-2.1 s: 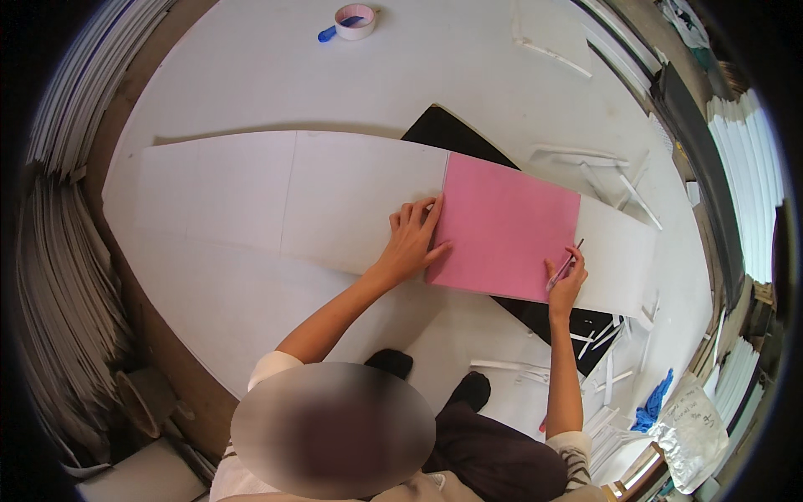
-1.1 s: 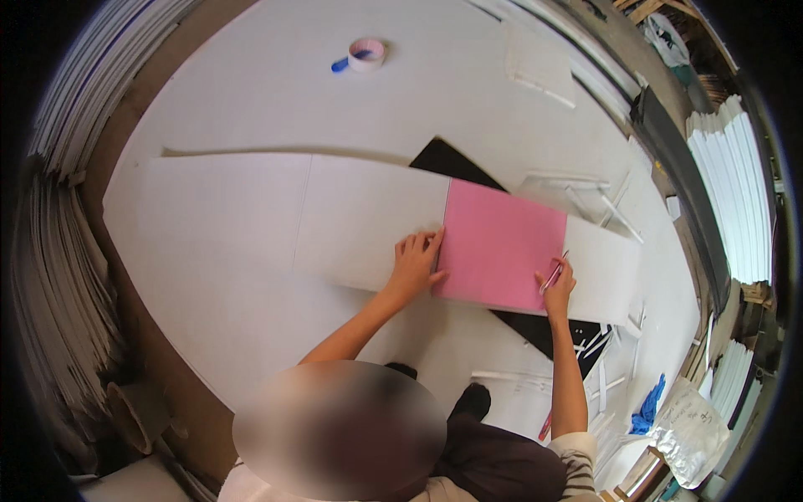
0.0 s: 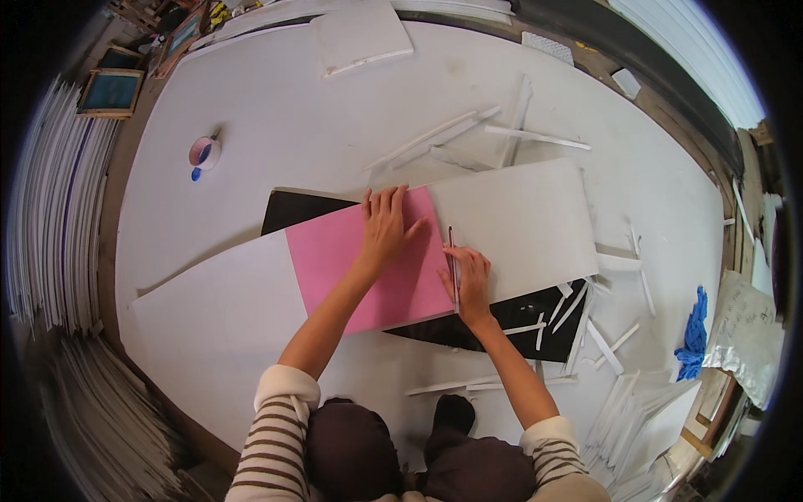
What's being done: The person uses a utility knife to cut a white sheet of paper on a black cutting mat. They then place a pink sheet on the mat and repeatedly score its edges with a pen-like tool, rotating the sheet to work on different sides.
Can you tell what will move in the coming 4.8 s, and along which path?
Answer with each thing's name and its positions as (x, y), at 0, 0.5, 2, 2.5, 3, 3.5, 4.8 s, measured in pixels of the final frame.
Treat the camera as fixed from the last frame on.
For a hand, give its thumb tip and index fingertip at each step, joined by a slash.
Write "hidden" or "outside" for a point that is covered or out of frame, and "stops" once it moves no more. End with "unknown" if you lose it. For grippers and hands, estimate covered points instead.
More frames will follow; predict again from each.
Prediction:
pink and white pen: (453, 266) (474, 199) (458, 228) (453, 225) (440, 209) (477, 219) (447, 211)
left hand: (422, 219)/(403, 184) (423, 225)/(404, 192) (418, 225)/(418, 199) (416, 223)/(416, 197) unknown
right hand: (441, 271)/(448, 249) (459, 200)/(455, 198) (444, 227)/(445, 227) (438, 222)/(438, 217) (432, 205)/(429, 195) (458, 222)/(460, 221) (438, 216)/(441, 211)

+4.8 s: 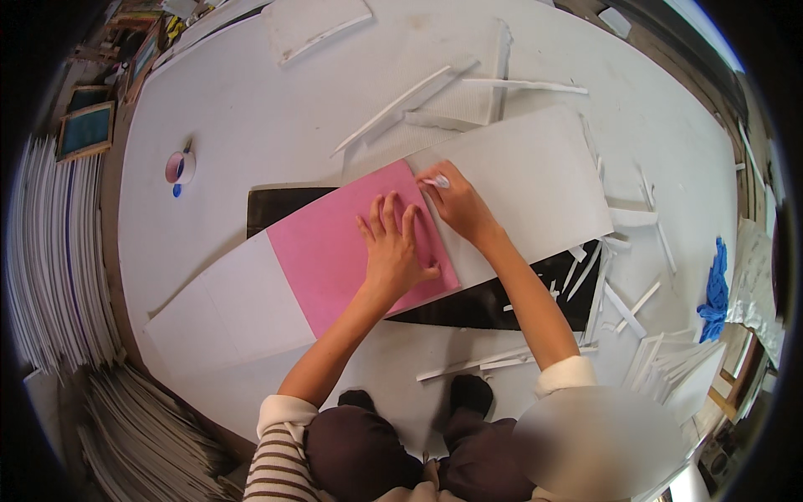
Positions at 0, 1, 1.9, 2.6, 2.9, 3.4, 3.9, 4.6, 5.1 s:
pink and white pen: (433, 182) (422, 149) (443, 200) (460, 228) (472, 267) (482, 280) (480, 277) (479, 280) (487, 277)
right hand: (423, 189)/(427, 183) (412, 161)/(414, 156) (438, 214)/(441, 209) (449, 239)/(451, 234) (459, 269)/(461, 266) (462, 277)/(465, 271) (465, 278)/(466, 275) (468, 285)/(469, 283) (470, 280)/(473, 277)

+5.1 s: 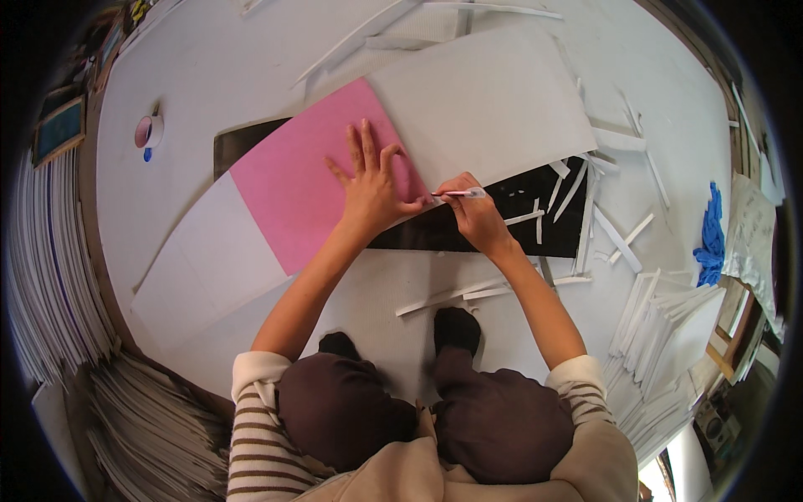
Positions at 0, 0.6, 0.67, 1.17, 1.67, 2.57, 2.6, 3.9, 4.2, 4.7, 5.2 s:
pink and white pen: (459, 193) (477, 184) (479, 186) (477, 187) (471, 189) (445, 153) (441, 147) (388, 86) (424, 150) (411, 126) (416, 136)
left hand: (421, 202)/(395, 150) (397, 229)/(384, 161) unknown
right hand: (441, 198)/(443, 194) (454, 177)/(456, 170) (455, 178)/(457, 170) (453, 178)/(456, 173) (445, 178)/(451, 175) (420, 144)/(422, 138) (416, 137)/(418, 131) (374, 87)/(379, 84) (403, 141)/(405, 135) (396, 128)/(399, 122) (406, 148)/(411, 142)

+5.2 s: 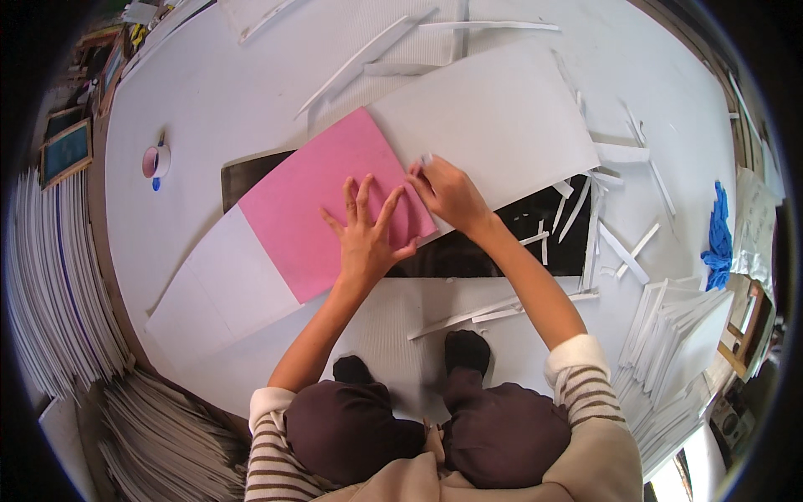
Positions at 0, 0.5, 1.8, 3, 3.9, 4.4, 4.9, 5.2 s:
pink square sheet: (335, 202) (334, 204) (335, 204) (343, 222) stops
pink and white pen: (420, 166) (453, 216) (448, 211) (487, 219) (468, 225) stops
left hand: (412, 243)/(402, 189) (408, 242)/(399, 188) (413, 244)/(400, 185) (418, 270)/(411, 214) unknown
right hand: (411, 178)/(415, 172) (431, 214)/(434, 207) (435, 221)/(439, 215) (467, 208)/(464, 200) (443, 225)/(443, 219) stops

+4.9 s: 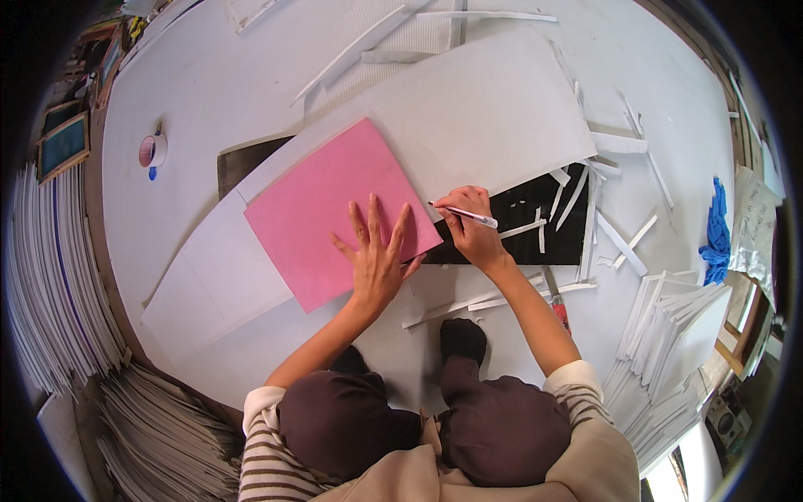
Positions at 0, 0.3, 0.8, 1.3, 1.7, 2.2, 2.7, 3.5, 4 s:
pink square sheet: (341, 212) (343, 211) (347, 208) (347, 210) (346, 211) (346, 211) (363, 198) (500, 123) (377, 177)
pink and white pen: (463, 213) (466, 213) (464, 216) (462, 219) (465, 225) (466, 223) (498, 168) (602, 154) (497, 175)
long white sheet: (226, 261) (226, 261) (226, 261) (226, 261) (226, 261) (226, 261) (226, 261) (221, 274) (193, 298)
right hand: (438, 213)/(439, 204) (439, 212)/(440, 204) (438, 214)/(441, 208) (440, 218)/(442, 215) (443, 224)/(445, 221) (449, 225)/(451, 222) (469, 169)/(478, 158) (582, 143)/(597, 139) (477, 169)/(490, 164)

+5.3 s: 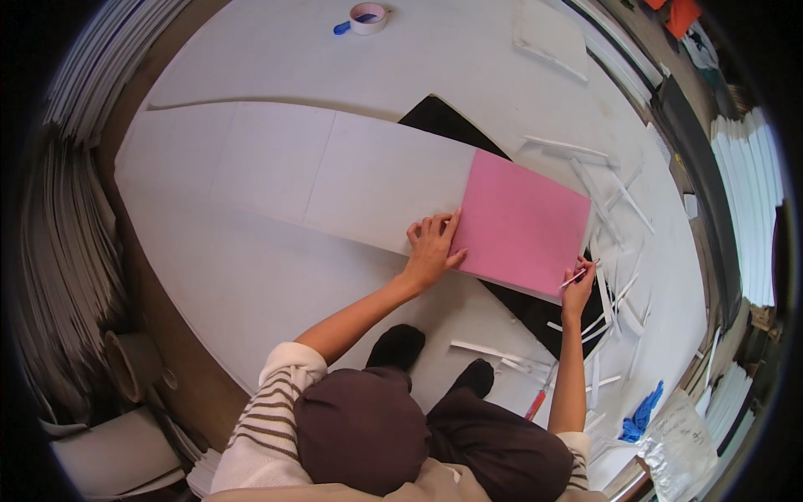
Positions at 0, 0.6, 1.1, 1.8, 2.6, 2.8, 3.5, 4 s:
pink and white pen: (578, 275) (576, 273) (576, 274) (560, 291) (559, 293) (565, 292) (592, 229) (593, 233)
left hand: (464, 253)/(458, 210) (461, 251)/(458, 209) (450, 231)/(442, 190) (555, 216)/(560, 184) (555, 218)/(567, 187) (552, 229)/(572, 200) unknown
right hand: (568, 269)/(579, 264) (566, 271)/(576, 263) (570, 264)/(579, 262) (552, 283)/(562, 280) (552, 286)/(563, 282) (564, 281)/(570, 275) (585, 215)/(588, 213) (584, 220)/(586, 219)

